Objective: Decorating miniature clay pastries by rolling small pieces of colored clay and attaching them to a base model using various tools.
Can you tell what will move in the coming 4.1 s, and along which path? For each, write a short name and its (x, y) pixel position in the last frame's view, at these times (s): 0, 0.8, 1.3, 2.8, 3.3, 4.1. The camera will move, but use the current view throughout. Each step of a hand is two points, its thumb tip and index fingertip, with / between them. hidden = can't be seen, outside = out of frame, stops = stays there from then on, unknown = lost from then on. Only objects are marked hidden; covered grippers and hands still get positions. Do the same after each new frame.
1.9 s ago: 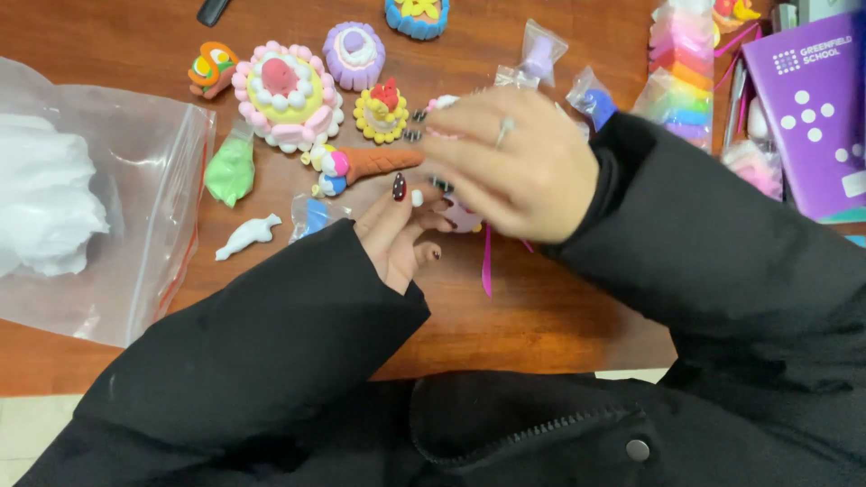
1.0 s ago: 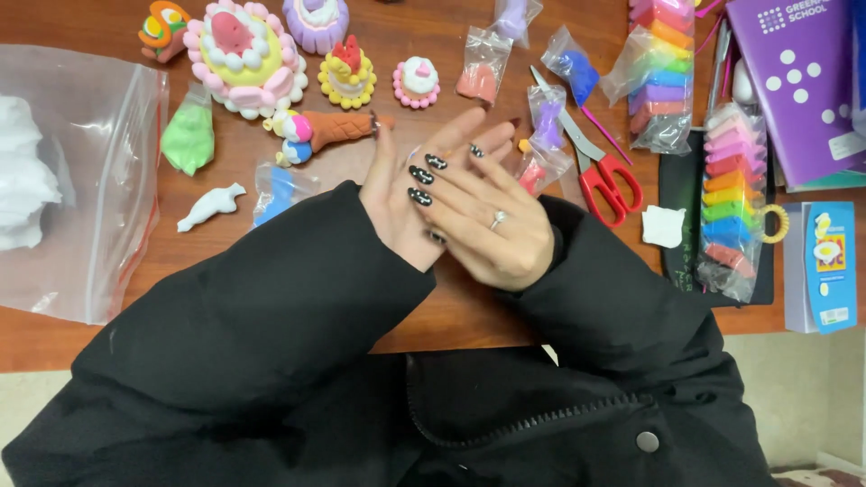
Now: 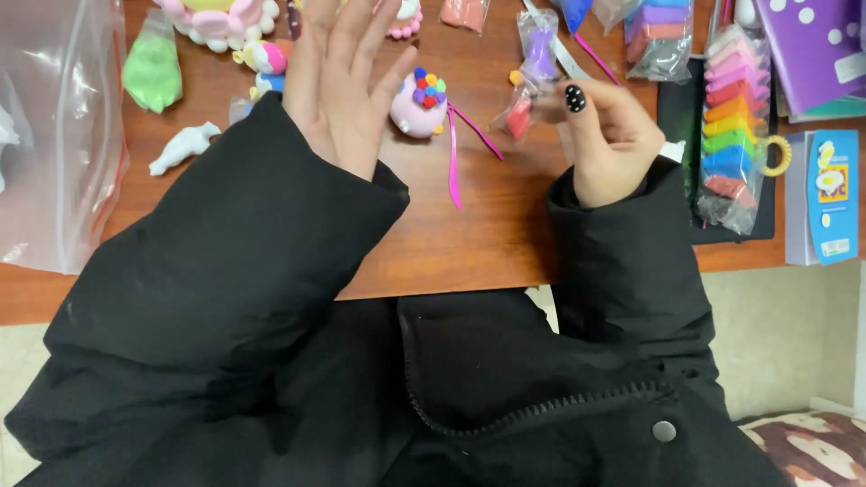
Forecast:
clear plastic strip: (569, 125) (569, 125) (569, 125) (569, 125) (553, 216) (604, 189)
small bag of red clay: (517, 115) (517, 115) (522, 105) (660, 105) stops
left hand: (293, 30)/outside (368, 152)/(373, 137) (405, 208)/(406, 200) (397, 205)/(405, 200) (497, 222)/(490, 217) (555, 153)/(551, 127)
right hand: (570, 94)/(570, 81) (502, 161)/(504, 147) (512, 129)/(555, 71) (608, 151)/(624, 116) (537, 282)/(559, 240) (631, 237)/(627, 215)

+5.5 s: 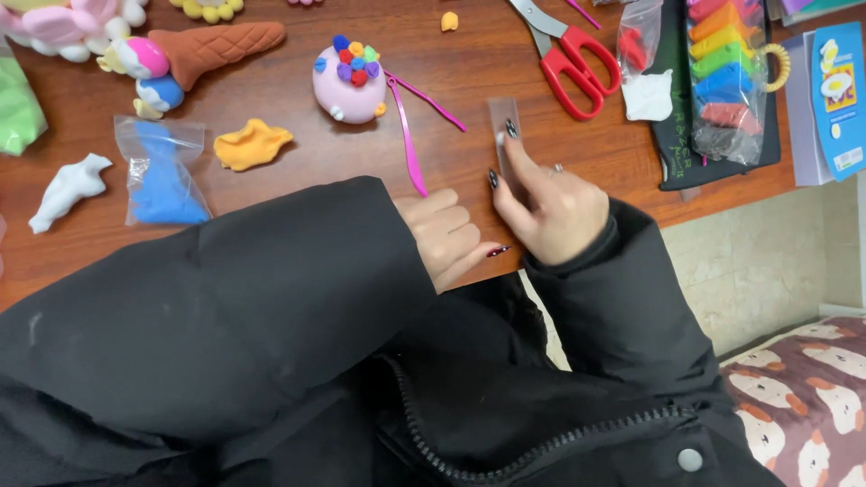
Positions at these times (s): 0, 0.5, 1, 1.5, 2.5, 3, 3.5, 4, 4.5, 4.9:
small white clay piece: (501, 138) (498, 142) (500, 153) (506, 149) (506, 149) (507, 160) (509, 160) (502, 167) (511, 165) (510, 179)
clear plastic strip: (506, 133) (505, 138) (506, 149) (532, 136) (543, 150) (502, 147) (493, 158) (513, 144) (506, 155) (521, 164)
thin pink sculpting stick: (429, 104) (429, 104) (429, 104) (429, 104) (429, 104) (392, 124) (393, 128) (399, 134) stops
left hand: (498, 244)/(455, 248) (496, 244)/(453, 250) (501, 248)/(457, 254) (503, 247)/(458, 255) (494, 224)/(468, 217) (468, 209)/(454, 155) (465, 211)/(448, 165) (463, 210)/(448, 167) (467, 213)/(455, 168) (475, 218)/(468, 172)
right hand: (502, 179)/(508, 142) (503, 184)/(506, 147) (503, 192)/(503, 156) (520, 182)/(520, 144) (533, 200)/(532, 160) (504, 197)/(504, 160) (495, 202)/(491, 166) (506, 200)/(504, 161) (507, 203)/(505, 168) (524, 208)/(524, 173)

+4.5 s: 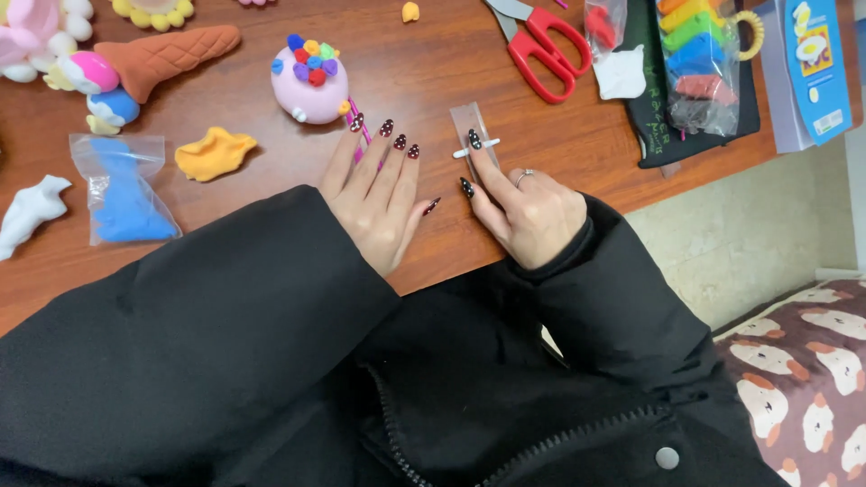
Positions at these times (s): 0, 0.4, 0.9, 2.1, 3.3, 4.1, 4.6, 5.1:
small white clay piece: (476, 147) (477, 162) (482, 172) (478, 168) (473, 163) (469, 178) (469, 171) (466, 181)
clear plastic strip: (471, 138) (488, 146) (493, 160) (494, 156) (467, 152) (445, 171) (458, 164) (459, 185)
left hand: (435, 200)/(418, 155) (443, 205)/(432, 158) (441, 210)/(435, 159) (460, 248)/(463, 182) (473, 247)/(438, 194) (436, 217)/(429, 176) (428, 217)/(426, 168) (462, 297)/(405, 279)
right hand: (477, 187)/(472, 151) (495, 190)/(492, 155) (494, 201)/(495, 163) (498, 201)/(499, 164) (456, 201)/(466, 167) (437, 213)/(444, 173) (450, 209)/(456, 172) (451, 223)/(452, 184)

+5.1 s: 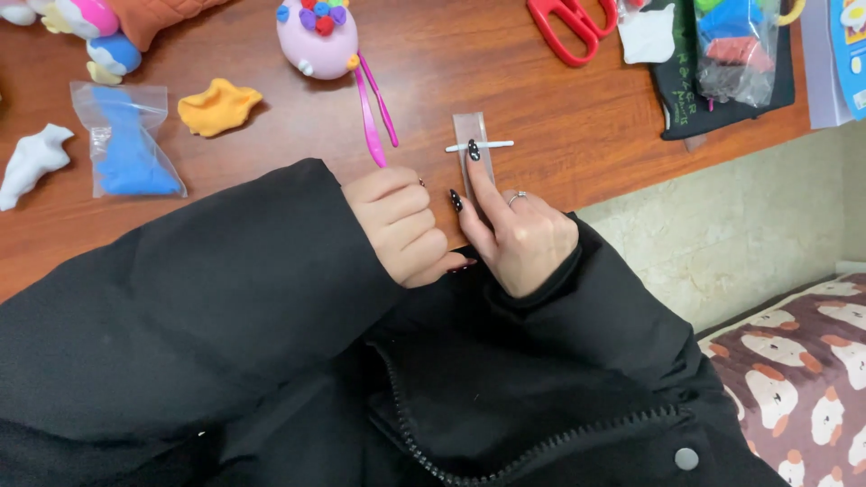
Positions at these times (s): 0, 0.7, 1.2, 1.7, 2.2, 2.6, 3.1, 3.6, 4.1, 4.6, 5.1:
small white clay piece: (480, 146) (482, 139) (484, 140) (475, 129) (437, 107) (456, 63) (415, 80) (409, 72) (409, 83) (404, 83) (402, 89)
pink clay cake with colorful flowers: (319, 37) (319, 37) (319, 37) (319, 37) (324, 34) (346, 36) (355, 30) (354, 30) (350, 25) (342, 18) (341, 23)
clear plastic strip: (474, 150) (555, 103) (561, 82) stops
left hand: (473, 263)/(415, 245) (445, 143)/(446, 134) (457, 121)/(448, 133) (392, 119)/(383, 83) (364, 89)/outside (357, 86)/outside (362, 98)/outside (363, 95)/outside (360, 92)/outside (360, 85)/outside (364, 89)/outside
right hand: (464, 192)/(466, 150) (559, 145)/(560, 111) (497, 143)/(496, 110) (479, 135)/(476, 125) (441, 112)/(437, 103) (469, 72)/(465, 47) (430, 80)/(429, 60) (423, 73)/(424, 59) (425, 79)/(424, 68) (422, 78)/(421, 72) (415, 81)/(411, 69)

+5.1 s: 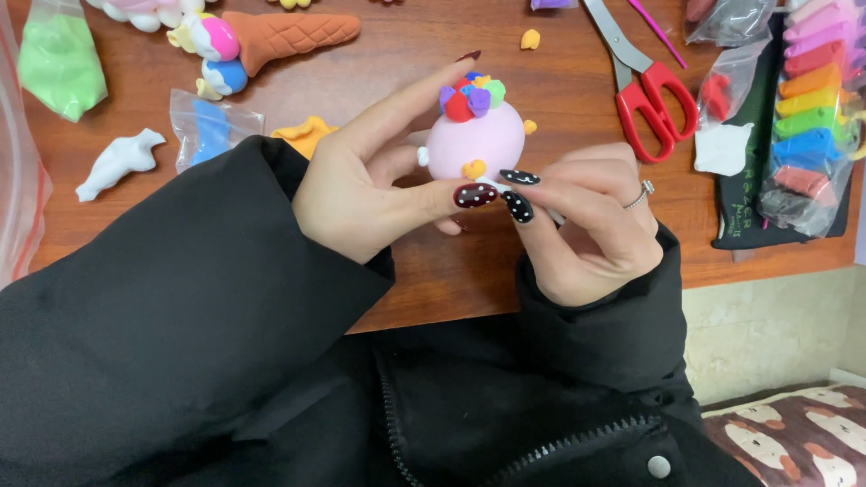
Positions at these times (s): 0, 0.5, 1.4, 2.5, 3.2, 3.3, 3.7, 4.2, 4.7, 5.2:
small white clay piece: (507, 192) (522, 188) (535, 180) (533, 199) (535, 210) (534, 210) (531, 209) (523, 241) (498, 248) (493, 220)
pink clay cake with colorful flowers: (476, 134) (473, 125) (478, 132) (488, 157) (493, 166) (493, 166) (489, 159) (492, 184) (496, 193) (495, 167)
left hand: (482, 199)/(470, 67) (472, 188)/(461, 52) (473, 195)/(463, 51) (478, 222)/(479, 78) (481, 235)/(488, 88) (479, 232)/(485, 88) (473, 227)/(475, 76) (457, 236)/(466, 110) (443, 219)/(493, 119) (453, 203)/(475, 118)
right hand: (521, 186)/(524, 181) (520, 195)/(540, 179) (585, 165)/(592, 144) (571, 161)/(570, 156) (576, 154)/(554, 151) (580, 153)/(548, 152) (629, 165)/(554, 118) (640, 221)/(588, 146) (516, 254)/(559, 186) (522, 235)/(604, 115)

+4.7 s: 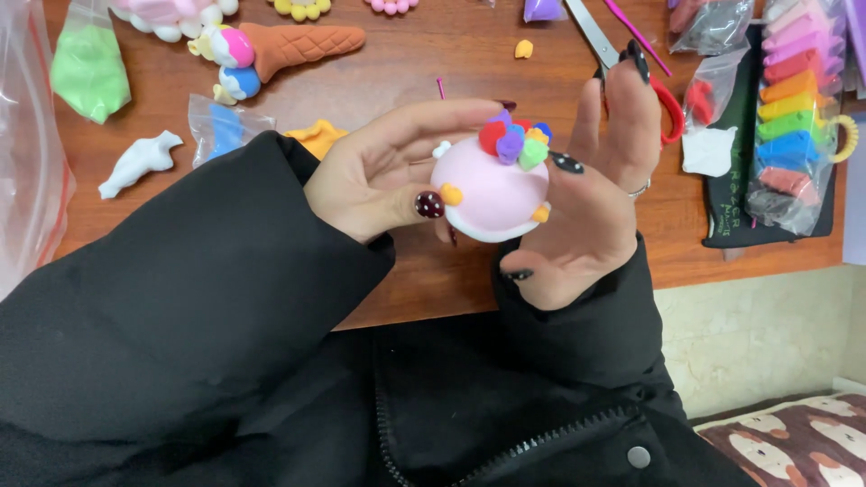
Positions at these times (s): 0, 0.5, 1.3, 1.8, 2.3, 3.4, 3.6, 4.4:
small white clay piece: (492, 235) (488, 209) (462, 199) (484, 155) (499, 125) (445, 170) (445, 170) hidden
pink clay cake with colorful flowers: (490, 183) (488, 158) (485, 158) (525, 137) (534, 130) (512, 122) stops
elongated white clay lump: (139, 162) (139, 162) (139, 162) (139, 162) (139, 162) (139, 162) (124, 171) (238, 219)
left hand: (441, 203)/(486, 116) (450, 192)/(470, 117) (420, 176)/(474, 95) (420, 153)/(459, 72) (418, 134)/(419, 43) (49, 231)/outside outside (146, 225)/(157, 183)
right hand: (510, 240)/(547, 176) (515, 222)/(584, 108) (484, 235)/(590, 65) (511, 171)/(631, 72) (512, 158)/(585, 52) (245, 259)/(182, 196) (120, 195)/(73, 176) (213, 255)/(182, 238)

